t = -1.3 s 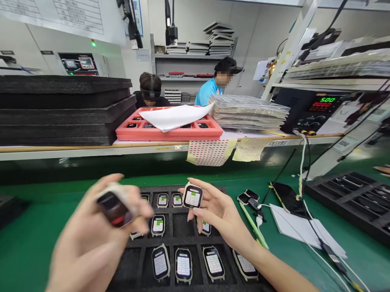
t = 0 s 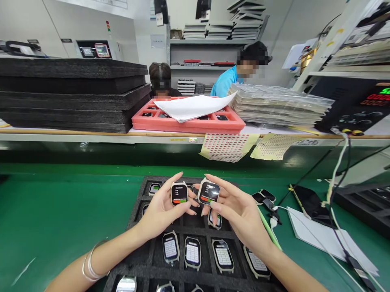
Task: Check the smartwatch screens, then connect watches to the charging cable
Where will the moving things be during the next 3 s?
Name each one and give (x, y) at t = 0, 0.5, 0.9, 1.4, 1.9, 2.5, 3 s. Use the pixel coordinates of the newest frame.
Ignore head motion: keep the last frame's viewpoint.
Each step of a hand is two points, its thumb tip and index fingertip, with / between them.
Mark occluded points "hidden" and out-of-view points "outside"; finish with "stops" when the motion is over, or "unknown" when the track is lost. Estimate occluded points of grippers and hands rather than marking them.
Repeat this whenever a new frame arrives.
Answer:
smartwatch with pale case: (179, 193) (176, 194) (177, 192) (159, 215) (137, 245) (139, 247) (141, 250)
smartwatch with pale case: (209, 192) (207, 199) (205, 197) (192, 207) (192, 214) (195, 215) (195, 215)
smartwatch with pale case: (171, 247) (171, 247) (171, 247) (171, 247) (171, 247) (172, 249) (175, 202)
smartwatch with pale case: (192, 251) (192, 251) (192, 251) (192, 251) (192, 251) (190, 252) (215, 192)
left hand: (191, 202)/(184, 171) (185, 191)/(186, 178) (188, 202)/(182, 172) (170, 227)/(166, 187) (142, 255)/(152, 232) (169, 260)/(174, 238) (184, 222)/(180, 189)
right hand: (210, 199)/(206, 174) (212, 196)/(202, 183) (203, 207)/(199, 179) (193, 215)/(186, 194) (198, 245)/(194, 233) (197, 265)/(185, 241) (217, 208)/(209, 178)

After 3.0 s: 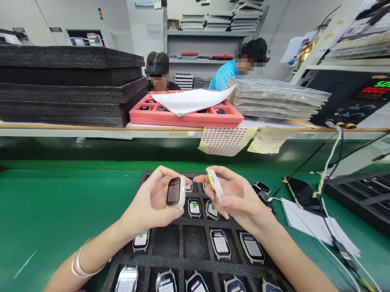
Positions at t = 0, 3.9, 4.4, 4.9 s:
smartwatch with pale case: (175, 193) hidden (187, 195) (183, 194)
smartwatch with pale case: (214, 183) (214, 194) (213, 194) (212, 199)
right hand: (217, 198)/(209, 170) (209, 199)/(205, 179) (210, 198)/(206, 180) (210, 203)/(204, 181)

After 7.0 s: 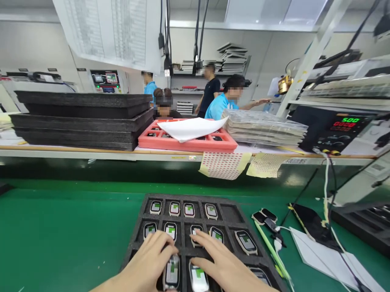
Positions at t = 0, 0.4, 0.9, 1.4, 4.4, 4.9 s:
smartwatch with pale case: (172, 271) (174, 267) (177, 261) stops
smartwatch with pale case: (226, 277) (226, 277) outside (235, 233) hidden hidden
smartwatch with pale case: (261, 277) (261, 277) outside hidden hidden hidden
left hand: (172, 287)/(179, 253) (198, 287)/(203, 258) outside/(227, 266) (246, 274)/(231, 234) unknown
right hand: outside/(192, 260) (262, 285)/(250, 272) outside/(251, 275) unknown

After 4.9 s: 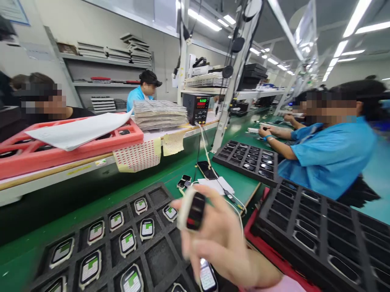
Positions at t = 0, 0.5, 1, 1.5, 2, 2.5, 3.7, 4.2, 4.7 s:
smartwatch with pale case: hidden hidden (128, 230) (128, 233) (123, 231) (124, 232) (161, 254) (148, 236) (148, 236)
smartwatch with pale case: (193, 210) (152, 208) (155, 210) (158, 214) (153, 213) (156, 219) (179, 236) (170, 219) (170, 219)
black foam compartment tray: (130, 264) (130, 264) (130, 264) (130, 264) (130, 264) (130, 264) (130, 264) (127, 264) (121, 245)
right hand: (188, 232)/(182, 190) (151, 220)/(146, 194) (151, 211)/(147, 201) (150, 214)/(147, 204) (149, 224)/(144, 200) (153, 215)/(145, 207) (181, 248)/(169, 228) (183, 233)/(179, 210) (172, 219)/(170, 199)

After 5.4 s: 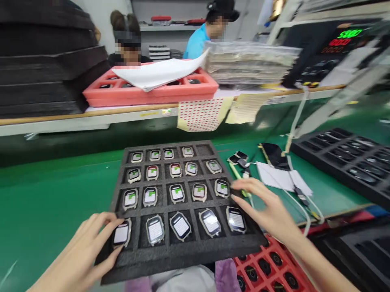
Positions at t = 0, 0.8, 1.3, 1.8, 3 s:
smartwatch with pale case: (121, 234) (109, 244) (140, 221) (173, 195) (164, 197)
smartwatch with pale case: (235, 219) (239, 226) (242, 231) (230, 190) (204, 187)
left hand: (117, 243)/(125, 224) (106, 249)/(126, 237) unknown

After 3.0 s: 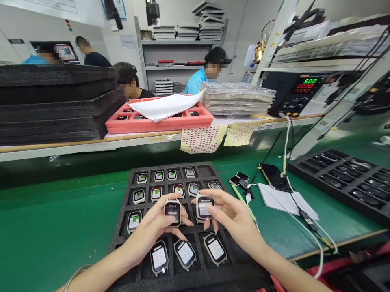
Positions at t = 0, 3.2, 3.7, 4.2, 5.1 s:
smartwatch with pale case: (172, 213) hidden hidden (119, 205) (165, 202)
smartwatch with pale case: (205, 207) hidden (244, 196) (203, 197) (197, 201)

